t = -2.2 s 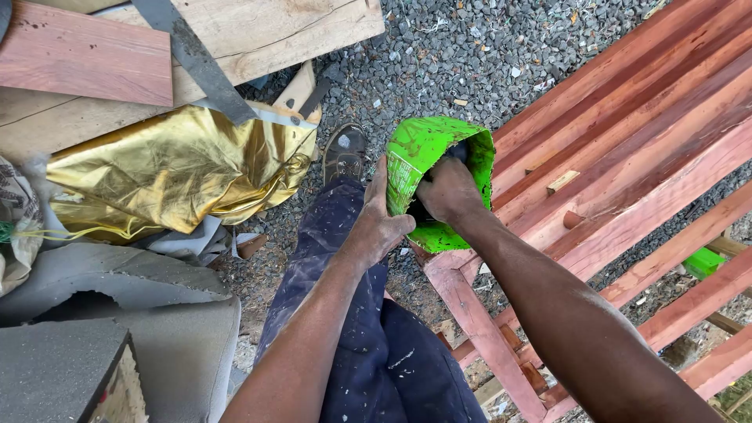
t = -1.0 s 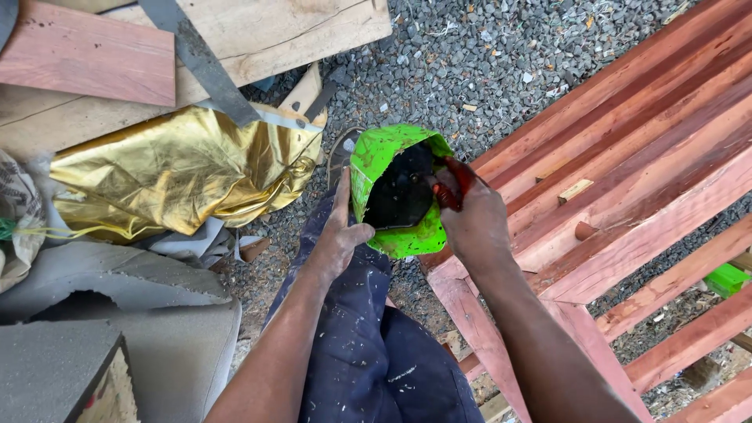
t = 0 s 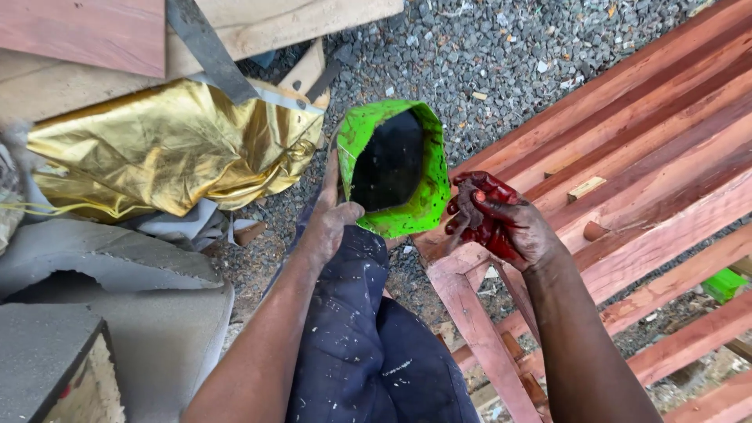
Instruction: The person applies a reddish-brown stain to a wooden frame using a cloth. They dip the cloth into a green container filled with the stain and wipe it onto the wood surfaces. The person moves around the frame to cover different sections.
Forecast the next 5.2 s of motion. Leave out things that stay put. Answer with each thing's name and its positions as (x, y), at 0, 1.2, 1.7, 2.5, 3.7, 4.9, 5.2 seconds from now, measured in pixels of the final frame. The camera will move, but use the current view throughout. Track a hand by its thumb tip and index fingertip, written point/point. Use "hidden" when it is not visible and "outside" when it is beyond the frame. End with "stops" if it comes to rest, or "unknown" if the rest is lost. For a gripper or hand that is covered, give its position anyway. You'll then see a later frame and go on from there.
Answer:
green plastic container: (392, 168) (394, 174) (405, 177) (405, 169) (446, 171) (509, 112) (545, 97)
stain-soaked cloth: (468, 211) (415, 259) (425, 269) (418, 261) hidden (494, 252) (595, 190)
left hand: (364, 210)/(337, 148) (365, 214)/(337, 154) (379, 218)/(351, 150) (380, 217)/(349, 149) (422, 206)/(390, 139) (486, 139)/(450, 69) (521, 121)/(479, 55)
right hand: (473, 197)/(454, 179) (421, 272)/(418, 271) (431, 282)/(427, 285) (422, 274)/(417, 272) (474, 255)/(474, 249) (495, 263)/(487, 265) (580, 218)/(576, 219)

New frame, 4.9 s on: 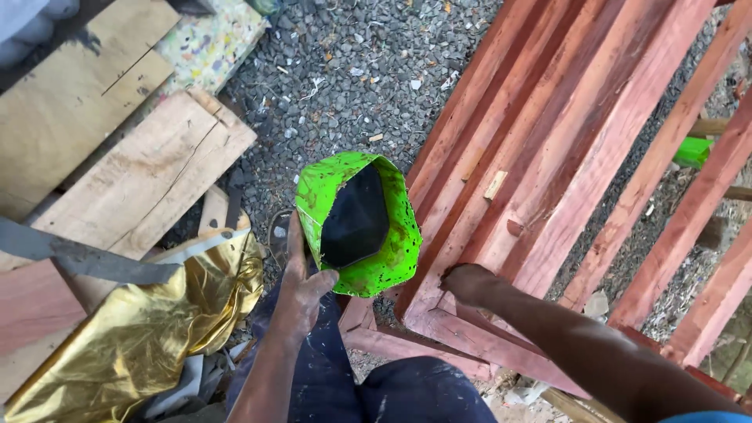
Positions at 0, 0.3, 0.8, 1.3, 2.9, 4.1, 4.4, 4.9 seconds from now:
green plastic container: (357, 223) (376, 202) (407, 131) (446, 103) (424, 73) (414, 142) (417, 138) (459, 105)
stain-soaked cloth: (448, 277) (502, 185) (477, 216) (458, 237) hidden hidden hidden (498, 166)
left hand: (341, 270)/(295, 207) (355, 252)/(310, 189) (393, 177)/(344, 126) (445, 133)/(381, 91) (425, 89)/(378, 64) (397, 171)/(363, 125) (402, 169)/(365, 123) (447, 128)/(401, 93)
right hand: (453, 288)/(448, 291) (501, 216)/(500, 216) (478, 240)/(477, 242) (461, 242)/(463, 245) (430, 144)/(417, 152) (461, 196)/(457, 194) (466, 184)/(460, 186) (503, 180)/(499, 182)

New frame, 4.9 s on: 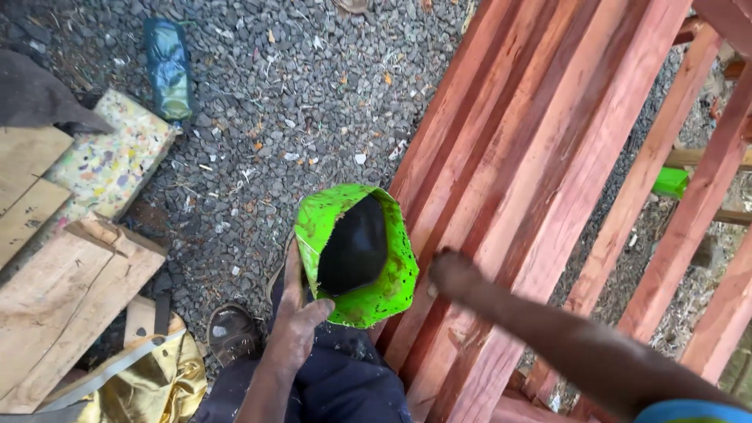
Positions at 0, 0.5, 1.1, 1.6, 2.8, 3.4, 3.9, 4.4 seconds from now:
green plastic container: (355, 254) (377, 201) (402, 130) (435, 21) outside outside outside outside
stain-soaked cloth: (442, 256) hidden hidden (552, 66) outside outside outside hidden
left hand: (329, 301)/(296, 234) (357, 244)/(316, 190) (380, 163)/(334, 113) (417, 20)/(361, 12) outside outside outside outside
right hand: (447, 272)/(444, 273) (480, 199)/(477, 210) (496, 191)/(498, 197) (543, 98)/(545, 109) outside (480, 49)/(481, 56) outside (468, 6)/outside

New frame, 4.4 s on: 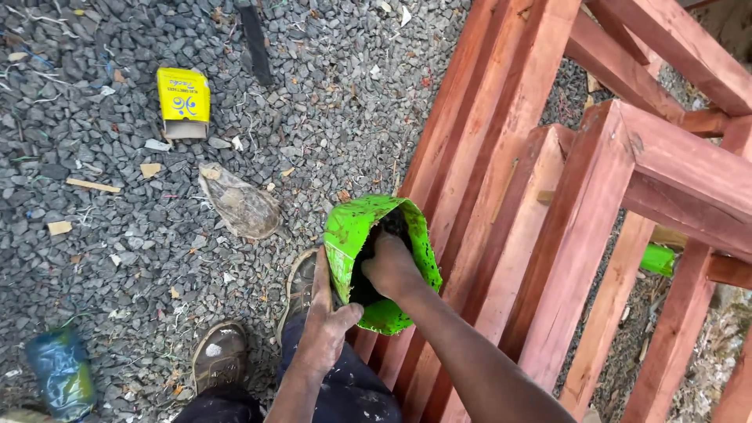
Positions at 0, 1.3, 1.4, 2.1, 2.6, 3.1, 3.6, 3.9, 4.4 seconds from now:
green plastic container: (380, 261) (386, 262) (382, 259) (378, 257) (364, 254) (350, 241) (336, 237) (336, 231) (340, 231)
stain-soaked cloth: hidden (403, 242) (407, 246) (441, 237) (389, 255) (412, 224) (440, 274) (451, 239) (426, 313)
left hand: (357, 309)/(322, 247) (362, 311)/(331, 245) (360, 310)/(328, 244) (367, 305)/(325, 237) (358, 298)/(314, 234) (346, 289)/(296, 235) (332, 284)/(282, 236) (330, 281)/(281, 232) (327, 282)/(288, 231)
right hand: (372, 260)/(375, 244) (389, 260)/(388, 247) (393, 262)/(393, 240) (408, 245)/(405, 216) (382, 251)/(383, 227) (417, 226)/(408, 202) (449, 273)/(448, 277) (444, 257)/(452, 261) (444, 319)/(441, 322)

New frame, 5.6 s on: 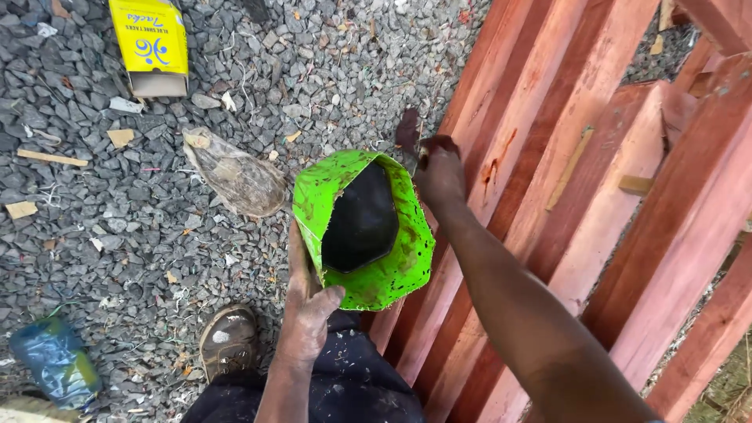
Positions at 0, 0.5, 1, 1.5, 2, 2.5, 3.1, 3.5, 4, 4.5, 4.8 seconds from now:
green plastic container: (362, 229) (351, 230) (370, 232) (369, 240) (372, 247) (373, 263) (398, 240) (439, 220) (453, 126) outside outside
stain-soaked cloth: (408, 129) (408, 129) (421, 161) (501, 122) (457, 244) (499, 241) (494, 225) (578, 68) (485, 213) (565, 41) (554, 70)
left hand: (343, 288)/(300, 218) (332, 278)/(290, 222) (350, 287)/(308, 220) (344, 300)/(305, 228) (344, 311)/(305, 229) (350, 322)/(302, 239) (373, 307)/(327, 221) (413, 285)/(355, 193) (413, 190)/(355, 89) outside outside
right hand: (424, 169)/(427, 162) (400, 160)/(398, 153) (416, 170)/(426, 157) (498, 146)/(500, 140) (448, 263)/(443, 258) (491, 274)/(492, 271) (494, 244)/(490, 246) (563, 117)/(568, 124) (480, 241)/(476, 242) (551, 64)/(544, 79) (560, 82)/(549, 90)

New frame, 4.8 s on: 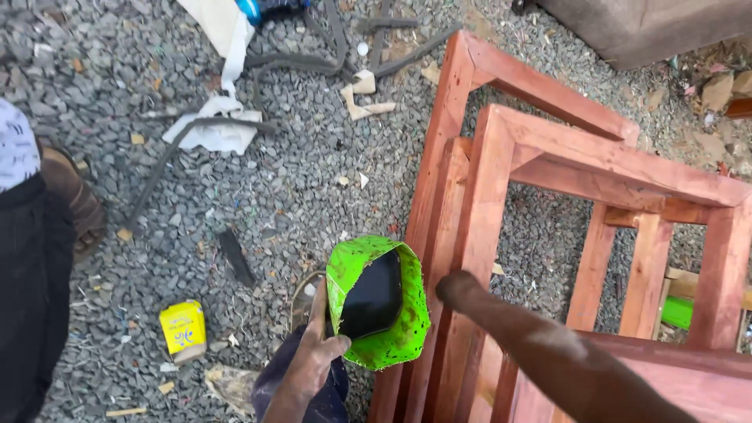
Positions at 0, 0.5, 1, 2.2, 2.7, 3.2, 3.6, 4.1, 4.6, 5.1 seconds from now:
green plastic container: (377, 301) (378, 204) (382, 108) (375, 112) (399, 237) (417, 364) outside outside outside outside
stain-soaked cloth: (445, 287) (423, 223) (421, 176) (423, 166) (403, 205) (395, 333) outside (407, 383) (402, 395) outside
left hand: (347, 335)/(326, 278) (353, 234)/(324, 195) (366, 118)/(342, 106) (361, 133)/(327, 110) (377, 279)/(340, 215) outside/(356, 336) outside/(373, 417) outside outside outside
right hand: (451, 295)/(448, 296) (423, 232)/(418, 234) (426, 183)/(424, 186) (441, 174)/(438, 175) (410, 236)/(387, 217) (390, 365)/(383, 354) (420, 418)/(400, 398) (399, 397)/(406, 403) (400, 397)/(403, 410) outside

